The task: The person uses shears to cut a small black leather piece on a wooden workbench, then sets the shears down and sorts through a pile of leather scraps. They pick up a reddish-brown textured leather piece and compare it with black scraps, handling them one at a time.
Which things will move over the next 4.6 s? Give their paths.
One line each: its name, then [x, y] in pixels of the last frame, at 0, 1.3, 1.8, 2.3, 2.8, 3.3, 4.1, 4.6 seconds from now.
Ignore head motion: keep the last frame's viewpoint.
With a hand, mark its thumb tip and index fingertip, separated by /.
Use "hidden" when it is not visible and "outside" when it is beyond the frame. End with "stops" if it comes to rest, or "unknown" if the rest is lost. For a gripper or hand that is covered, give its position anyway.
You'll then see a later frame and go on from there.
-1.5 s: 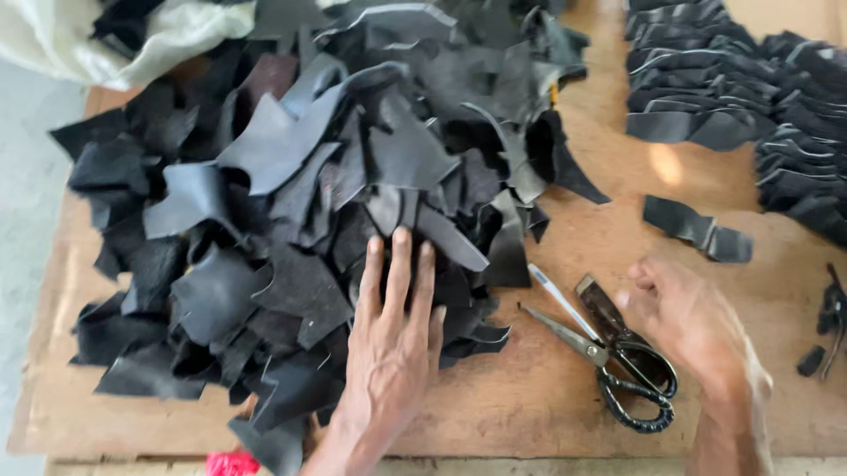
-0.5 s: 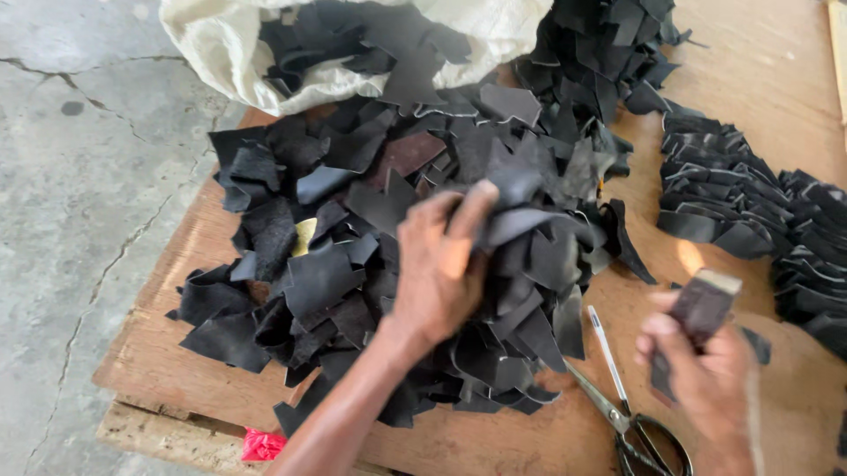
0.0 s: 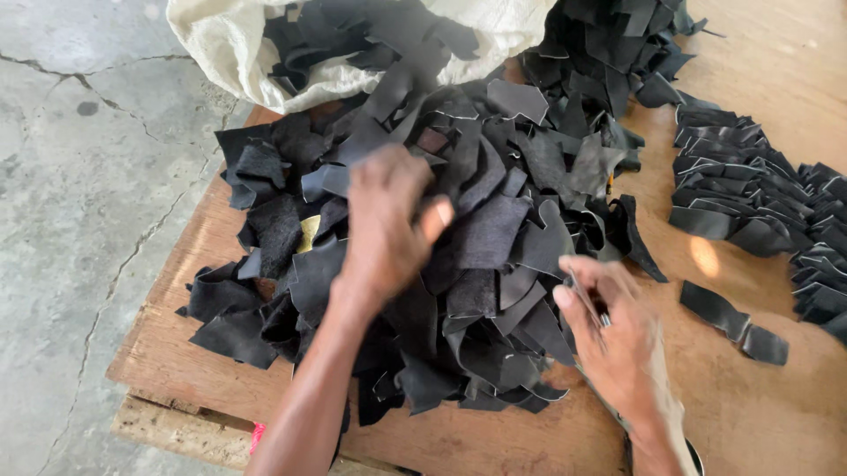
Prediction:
reddish-brown textured leather strip: [582, 294] [569, 277] [575, 278] [550, 285] [562, 289] [570, 294] [562, 263] [582, 274]
smooth dark brown leather scrap: [431, 139] [441, 172] [427, 216] [380, 184] stops
left hand: [448, 208]/[431, 178] [404, 139]/[400, 131] [406, 204]/[409, 163] [455, 247]/[454, 193] [480, 323]/[465, 222] [384, 198]/[416, 213] [309, 97]/[351, 94] [425, 177]/[407, 122]
right hand: [559, 293]/[567, 266] [520, 293]/[558, 236] [575, 309]/[580, 256] [556, 290]/[561, 268] [565, 293]/[572, 271] [574, 298]/[581, 274] [567, 281]/[578, 242] [586, 280]/[599, 260]

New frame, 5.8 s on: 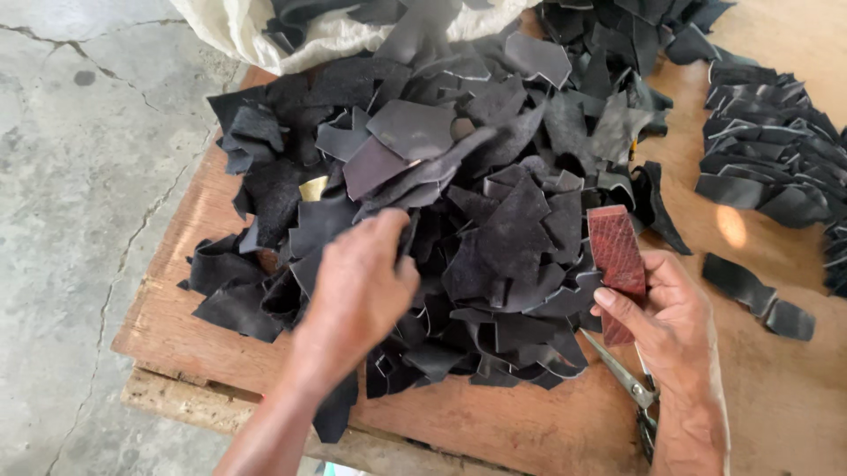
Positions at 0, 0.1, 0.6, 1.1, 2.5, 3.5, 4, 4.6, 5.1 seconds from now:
reddish-brown textured leather strip: [617, 271] [623, 274] [668, 291] [595, 284] [629, 279] [572, 282] [632, 224] [670, 326] [635, 388]
notched black leather scrap: hidden hidden hidden hidden [448, 189] [432, 170] [388, 187] stops
left hand: [411, 254]/[401, 226] [395, 254]/[394, 216] [375, 207]/[393, 190] [428, 237]/[434, 210] [439, 247]/[441, 186] [433, 229]/[405, 160] [468, 243]/[460, 203] [491, 379]/[503, 353] [490, 343]/[492, 315]
right hand: [602, 295]/[615, 267] [609, 297]/[620, 266] [659, 328]/[654, 290] [615, 301]/[613, 260] [596, 294]/[613, 285] [519, 313]/[562, 299] [578, 261]/[607, 251] [636, 303]/[652, 277] [617, 376]/[613, 368]

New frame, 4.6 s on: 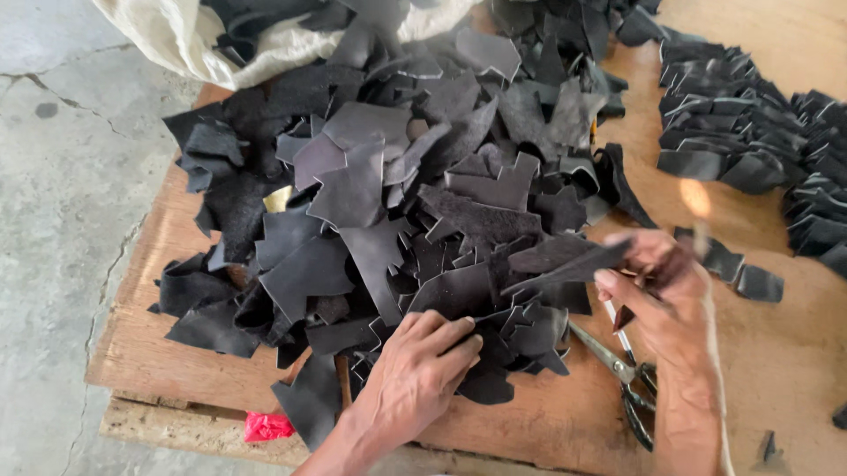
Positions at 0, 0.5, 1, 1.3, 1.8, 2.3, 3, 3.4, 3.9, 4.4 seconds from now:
reddish-brown textured leather strip: [635, 297] [609, 361] [634, 313] [540, 268] [638, 333] [600, 353] [602, 318] [613, 295] [547, 313] [533, 185]
jagged grained black leather scrap: hidden hidden hidden [540, 341] [546, 305] [526, 290] [538, 321] [507, 284] [470, 309] hidden
left hand: [468, 367]/[477, 340] [460, 331]/[459, 303] [461, 325]/[487, 295] [475, 367]/[488, 339] [481, 317]/[478, 288] [514, 306]/[485, 246] [505, 345]/[513, 284] [485, 320]/[480, 243] [452, 342]/[459, 263] [463, 307]/[464, 242]
right hand: [603, 279]/[614, 251] [592, 352]/[587, 344] [604, 302]/[606, 283] [518, 302]/[530, 253] [579, 341]/[592, 333] [564, 330]/[570, 326] [553, 297]/[577, 290] [613, 290]/[611, 263] [567, 337]/[564, 306] [510, 224]/[537, 176]

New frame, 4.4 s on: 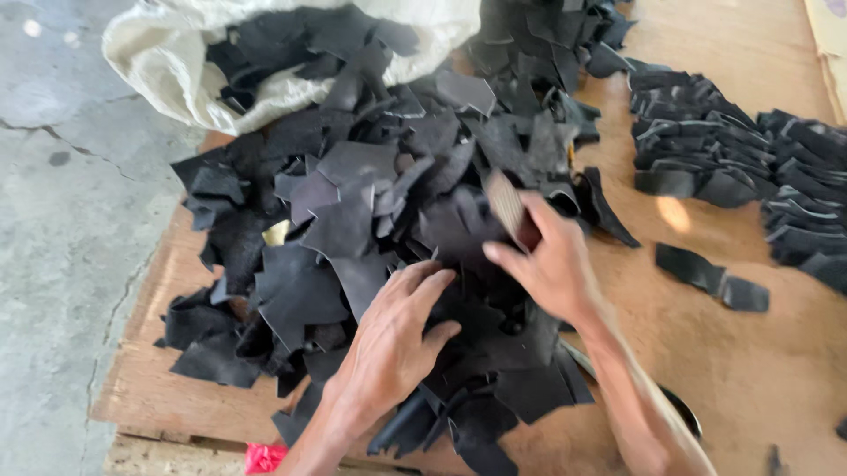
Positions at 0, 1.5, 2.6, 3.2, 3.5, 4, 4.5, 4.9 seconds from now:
reddish-brown textured leather strip: [510, 212] [471, 312] [592, 225] [550, 247] [486, 213] [545, 239] [617, 279] [623, 332]
long-tailed black leather scrap: hidden hidden hidden [394, 188] [412, 204] [374, 192] [382, 227] [391, 223]
curved dark gray leather scrap: hidden [293, 181] [269, 177] stops
left hand: [450, 329]/[447, 268] [261, 175]/[265, 174] [407, 201]/[400, 171] [354, 206]/[362, 172] [386, 244]/[390, 179] [342, 204]/[347, 150] [360, 227]/[338, 151] [353, 219]/[336, 148]
right hand: [491, 248]/[513, 203] [494, 324]/[456, 289] [559, 222]/[545, 208] [527, 256]/[527, 241] [463, 247]/[467, 203] [517, 268]/[522, 269] [568, 308]/[572, 272] [564, 337]/[566, 336]

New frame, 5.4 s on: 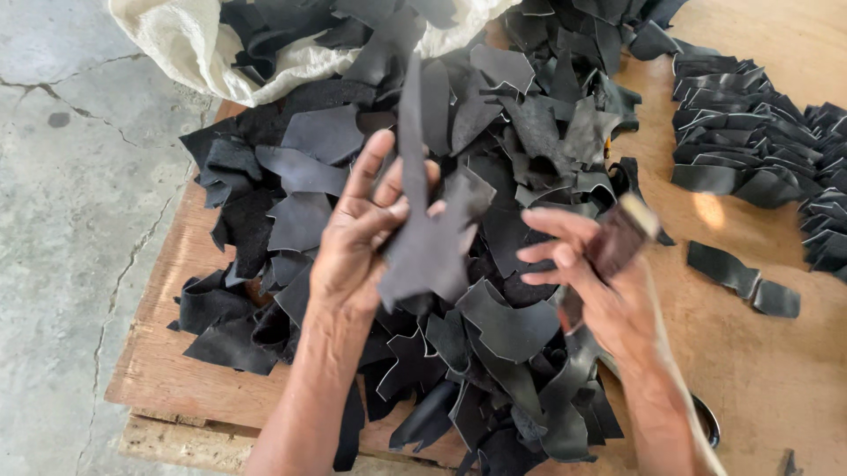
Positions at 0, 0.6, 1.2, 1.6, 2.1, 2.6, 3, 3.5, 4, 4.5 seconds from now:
reddish-brown textured leather strip: [609, 254] [583, 300] [585, 186] [635, 198] [546, 166] [535, 199] [605, 229] [576, 226] [568, 188] [533, 243]
pointed black leather scrap: hidden hidden hidden hidden [439, 184] [470, 186] [513, 209] [483, 226] [468, 209] [440, 195]
long-tailed black leather scrap: [423, 231] [459, 310] [448, 326] stops
left hand: [403, 207]/[389, 141] [428, 272]/[461, 221] [458, 194]/[457, 128] [407, 62]/[402, 27] [317, 101]/[365, 78] [289, 105]/[338, 76] [427, 164]/[398, 101] [487, 246]/[491, 223] [468, 231]/[482, 226] [450, 208]/[461, 185]
right hand: [557, 248]/[544, 220] [555, 304]/[554, 276] [564, 201]/[572, 182] [606, 213]/[617, 191] [525, 195]/[521, 165] [505, 208]/[504, 195] [569, 242]/[562, 222] [540, 246]/[536, 232] [558, 213]/[544, 199] [553, 259]/[547, 231]

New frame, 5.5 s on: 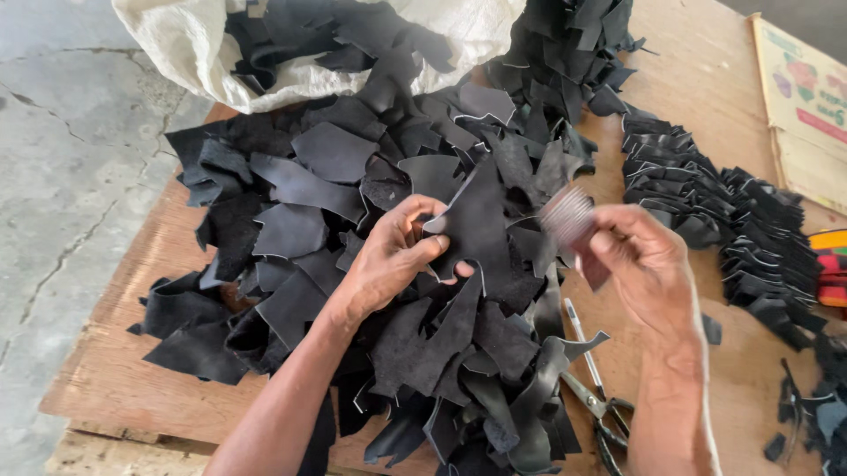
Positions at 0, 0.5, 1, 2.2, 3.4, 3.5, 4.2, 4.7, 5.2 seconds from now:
reddish-brown textured leather strip: [576, 231] [598, 206] [541, 221] [529, 222] [516, 220] stops
pointed black leather scrap: [472, 227] [478, 229] [485, 219] [491, 223] [497, 215] [498, 217] [489, 223] stops
left hand: [447, 237]/[457, 216] [448, 244]/[470, 217] [458, 256]/[480, 222] [449, 231]/[474, 221] [460, 248]/[475, 208] [462, 249]/[477, 210] [443, 218]/[469, 214] [407, 193]/[466, 208] [404, 189]/[467, 207]
right hand: [592, 235]/[586, 214] [602, 226]/[607, 202] [539, 237]/[546, 222] [537, 227]/[532, 217] [541, 223]/[538, 208] [542, 218]/[538, 207] [506, 235]/[506, 223] stops

